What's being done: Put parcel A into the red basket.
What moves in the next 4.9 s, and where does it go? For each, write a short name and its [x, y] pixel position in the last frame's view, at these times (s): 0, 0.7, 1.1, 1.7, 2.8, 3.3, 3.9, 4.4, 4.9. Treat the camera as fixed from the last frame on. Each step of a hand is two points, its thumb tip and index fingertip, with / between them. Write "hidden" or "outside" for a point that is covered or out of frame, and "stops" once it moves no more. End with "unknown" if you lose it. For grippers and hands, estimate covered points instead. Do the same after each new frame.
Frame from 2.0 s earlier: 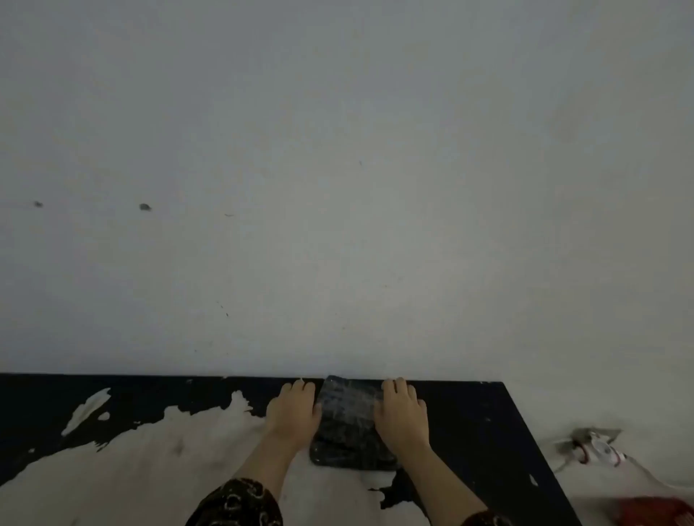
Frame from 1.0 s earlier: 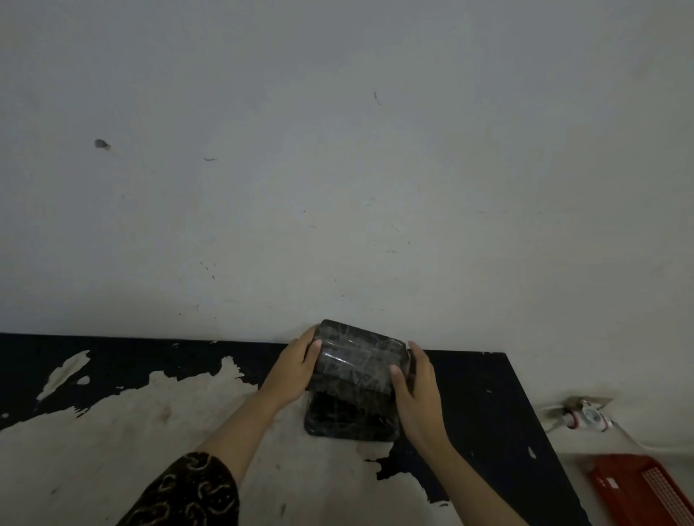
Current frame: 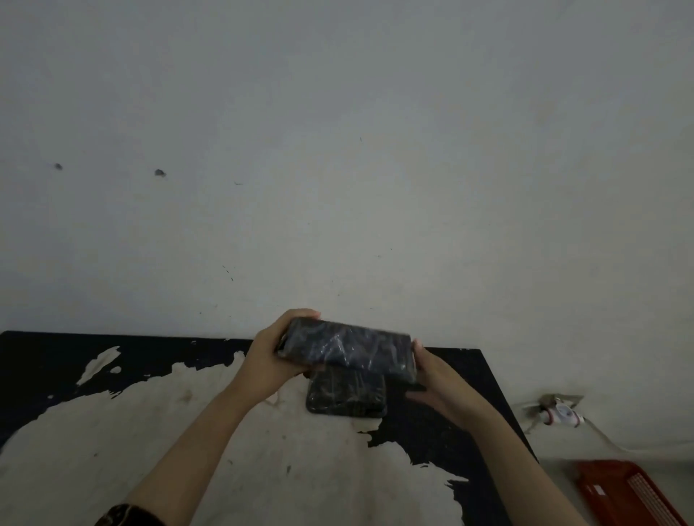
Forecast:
black wrapped parcel labelled A: [347, 349] [350, 384] [340, 387] outside hidden hidden hidden outside outside
left hand: [322, 360]/[318, 318] [330, 333]/[322, 299] [319, 353]/[314, 340] outside unknown
right hand: [410, 338]/[388, 343] [387, 372]/[383, 360] [386, 378]/[376, 367] outside unknown

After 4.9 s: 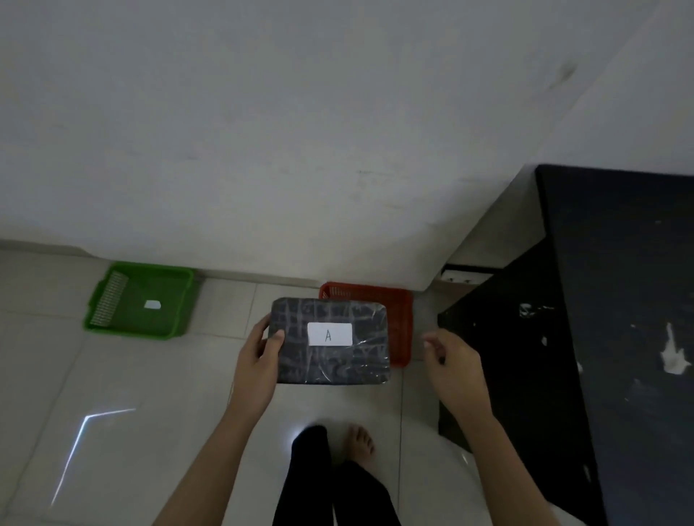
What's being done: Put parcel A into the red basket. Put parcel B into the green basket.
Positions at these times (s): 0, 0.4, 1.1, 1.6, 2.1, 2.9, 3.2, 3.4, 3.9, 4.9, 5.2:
black wrapped parcel labelled A: [330, 342] [352, 329] [363, 325] [375, 315] [382, 319] stops
left hand: [280, 331]/[281, 312] [324, 323]/[324, 311] [347, 317]/[349, 303] [369, 316]/[358, 296] [373, 336]/[371, 297] [373, 341]/[388, 309] [372, 340]/[391, 309] [372, 340]/[391, 308] [379, 346]/[394, 312] [341, 344]/[348, 330] [361, 350]/[372, 331]
right hand: [426, 347]/[420, 338] [405, 345]/[401, 343] [407, 331]/[410, 314] [407, 332]/[411, 315] [407, 332]/[411, 315] [407, 332]/[412, 315] [407, 332]/[411, 315] [407, 332]/[411, 315] [406, 331]/[412, 315] [382, 336]/[378, 339] [447, 358]/[439, 339]

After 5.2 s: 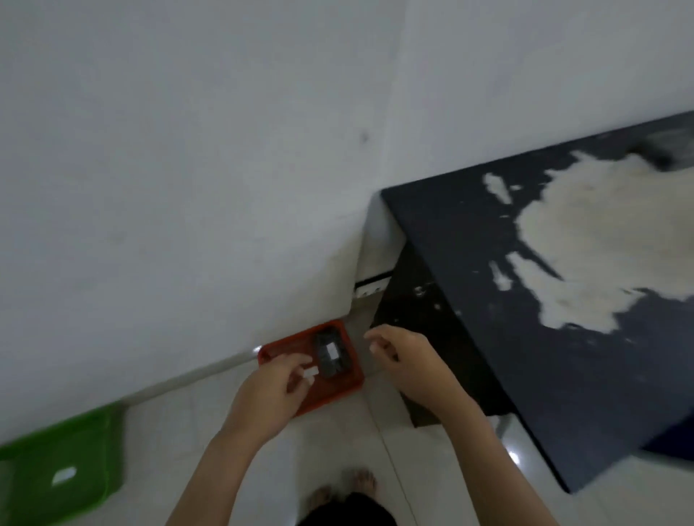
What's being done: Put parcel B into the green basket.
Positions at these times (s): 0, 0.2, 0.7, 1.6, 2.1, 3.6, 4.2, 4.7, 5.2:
black wrapped parcel labelled B: [667, 150] [667, 150] [667, 150] [667, 150] [667, 150] outside outside outside outside
left hand: [313, 375]/[315, 357] [444, 367]/[450, 349] outside outside outside outside outside outside outside
right hand: [373, 346]/[362, 337] [532, 376]/[519, 352] outside outside outside outside outside outside outside

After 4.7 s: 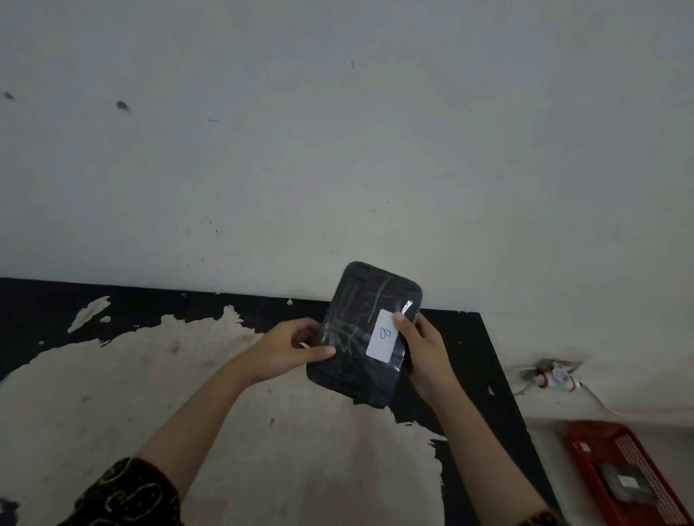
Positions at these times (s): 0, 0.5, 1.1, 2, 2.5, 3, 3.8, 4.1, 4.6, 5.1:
black wrapped parcel labelled B: [365, 334] [348, 353] [345, 394] hidden hidden hidden hidden outside outside outside
left hand: [336, 350]/[333, 336] [300, 314]/[303, 306] [256, 387]/[271, 372] unknown
right hand: [392, 316]/[385, 308] [379, 341]/[367, 334] [412, 353]/[394, 359] unknown

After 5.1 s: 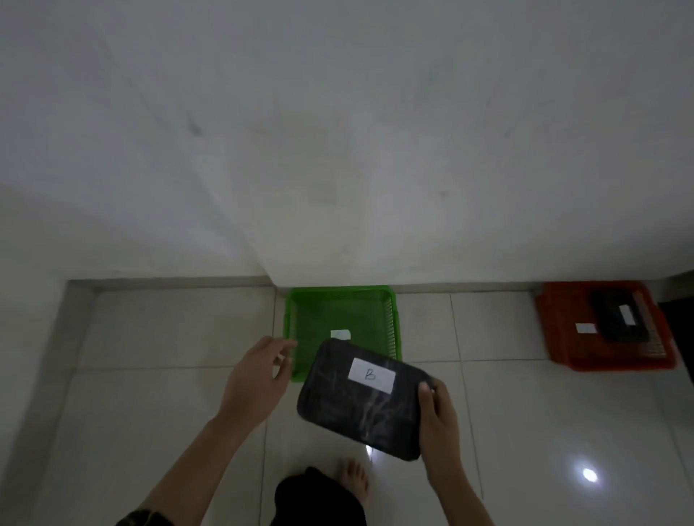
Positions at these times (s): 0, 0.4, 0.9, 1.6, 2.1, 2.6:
black wrapped parcel labelled B: [364, 398] [349, 346] [332, 345] [323, 334] [313, 329] [312, 325]
left hand: [286, 359]/[297, 344] [296, 333]/[292, 315] [294, 329]/[288, 309] [291, 330]/[289, 309] [292, 349]/[287, 317] [292, 349]/[286, 317]
right hand: [422, 382]/[412, 380] [378, 337]/[375, 335] [350, 326]/[351, 326] [336, 327]/[347, 313] [318, 344]/[329, 311] [316, 355]/[320, 311]

